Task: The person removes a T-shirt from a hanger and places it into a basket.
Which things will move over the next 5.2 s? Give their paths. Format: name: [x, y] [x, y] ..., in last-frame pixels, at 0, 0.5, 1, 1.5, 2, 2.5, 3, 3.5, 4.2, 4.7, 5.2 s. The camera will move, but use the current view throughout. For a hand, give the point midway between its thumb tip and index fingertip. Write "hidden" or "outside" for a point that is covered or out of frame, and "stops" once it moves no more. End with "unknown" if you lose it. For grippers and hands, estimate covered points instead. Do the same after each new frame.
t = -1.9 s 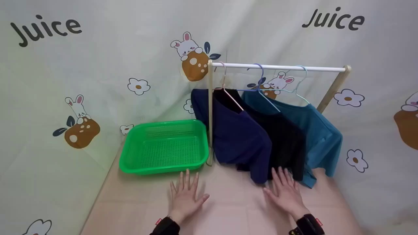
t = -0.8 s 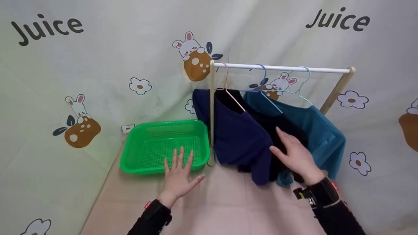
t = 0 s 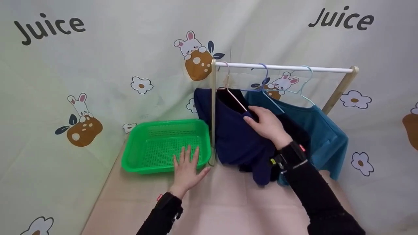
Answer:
navy blue T-shirt: [240, 136] [238, 135] [238, 128] [247, 130] [249, 151] [250, 165] [250, 163] [249, 167] [249, 165] [253, 167] [242, 174]
pink hanger: [233, 96] [233, 96] [238, 86] [259, 96] [257, 128] [248, 157] [248, 164] [249, 163] [268, 146] [268, 138] [251, 147]
left hand: [201, 159] [204, 160] [209, 161] [210, 159] [211, 156] [212, 156] [217, 154] [220, 158] [201, 152] [203, 154] [206, 155]
right hand: [245, 113] [235, 104] [243, 96] [263, 105] [263, 139] [257, 166] [261, 170] [266, 169] [280, 155] [286, 153] [269, 156]

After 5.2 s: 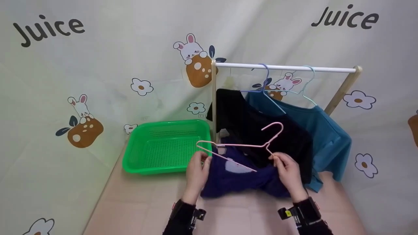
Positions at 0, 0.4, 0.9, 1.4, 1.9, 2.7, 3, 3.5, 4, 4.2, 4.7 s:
pink hanger: [251, 149] [247, 155] [243, 159] [229, 157] [220, 151] [242, 146] [260, 131] [264, 111] [247, 95] [241, 94] [233, 103]
left hand: [206, 157] [204, 150] [206, 161] [186, 160] [175, 162] [184, 153] [183, 155] [185, 157] [189, 161] [190, 162] [192, 163]
right hand: [270, 159] [264, 161] [263, 162] [271, 166] [278, 157] [290, 158] [306, 151] [307, 137] [284, 119] [276, 117] [262, 121]

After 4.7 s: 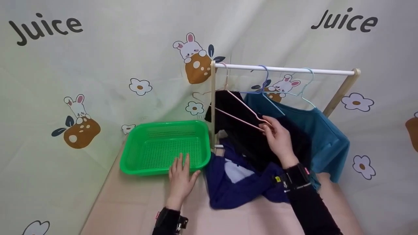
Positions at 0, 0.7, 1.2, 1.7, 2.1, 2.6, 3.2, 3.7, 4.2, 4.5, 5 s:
navy blue T-shirt: [246, 183] [246, 183] [242, 185] [238, 184] [236, 179] [231, 180] [225, 172] [197, 142] [176, 136] [168, 150] [168, 150]
left hand: [191, 164] [198, 168] [213, 180] [218, 184] [225, 180] [230, 173] [212, 162] [179, 137] [158, 129] [154, 133] [160, 144]
right hand: [262, 123] [241, 175] [240, 188] [243, 186] [239, 172] [232, 173] [240, 168] [269, 164] [283, 165] [284, 163] [286, 151]

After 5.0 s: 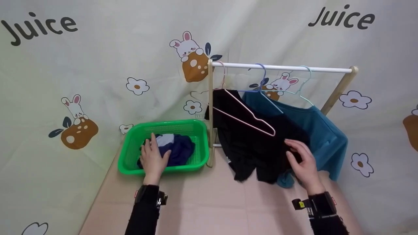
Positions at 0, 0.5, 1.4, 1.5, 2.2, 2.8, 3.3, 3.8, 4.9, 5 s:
black T-shirt with white print: [260, 140] [260, 140] [260, 140] [260, 140] [260, 140] [259, 136] [258, 149] [258, 160] stops
blue hanger: [262, 93] [262, 93] [262, 93] [262, 93] [261, 93] [274, 93] [278, 124] [275, 143] [251, 167] [252, 167]
left hand: [158, 144] [166, 153] [189, 169] [191, 171] [209, 178] [214, 179] [215, 177] [218, 172] stops
right hand: [284, 149] [281, 131] [268, 106] [266, 104] [264, 97] [275, 99] [281, 129] [279, 150] [261, 171] [262, 171]

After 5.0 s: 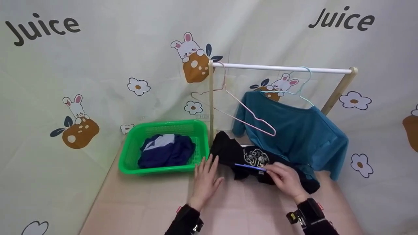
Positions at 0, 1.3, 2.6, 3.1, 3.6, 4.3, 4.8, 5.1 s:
black T-shirt with white print: [255, 162] [246, 168] [246, 172] [247, 176] [248, 176] stops
blue hanger: [252, 167] [260, 160] [254, 159] [246, 153] [248, 141] [281, 128] [291, 117] [299, 112]
left hand: [218, 169] [194, 163] [202, 170] [211, 179] [215, 188] [216, 181] stops
right hand: [262, 171] [271, 166] [269, 165] [260, 159] [258, 151] [291, 136] [303, 125] [309, 120]

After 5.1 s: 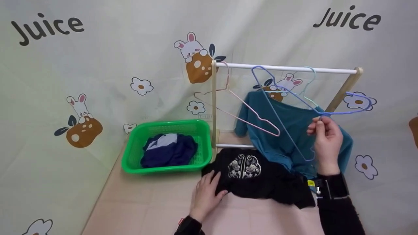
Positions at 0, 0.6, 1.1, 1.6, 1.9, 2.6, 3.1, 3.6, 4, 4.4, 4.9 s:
black T-shirt with white print: [255, 176] [255, 176] [255, 176] [255, 176] [255, 176] [254, 178] [253, 179] [253, 180] [233, 167] [201, 149] [184, 134]
blue hanger: [303, 112] [285, 106] [278, 99] [277, 103] [280, 107] stops
left hand: [220, 183] [223, 184] [225, 184] [229, 180] [231, 179] [231, 187] [224, 182] [216, 168] [205, 145] [177, 121] [165, 102]
right hand: [313, 121] [296, 107] [285, 97] [280, 103] [283, 112] [279, 141] [278, 154] [285, 159] [289, 160] [293, 161] [295, 162]

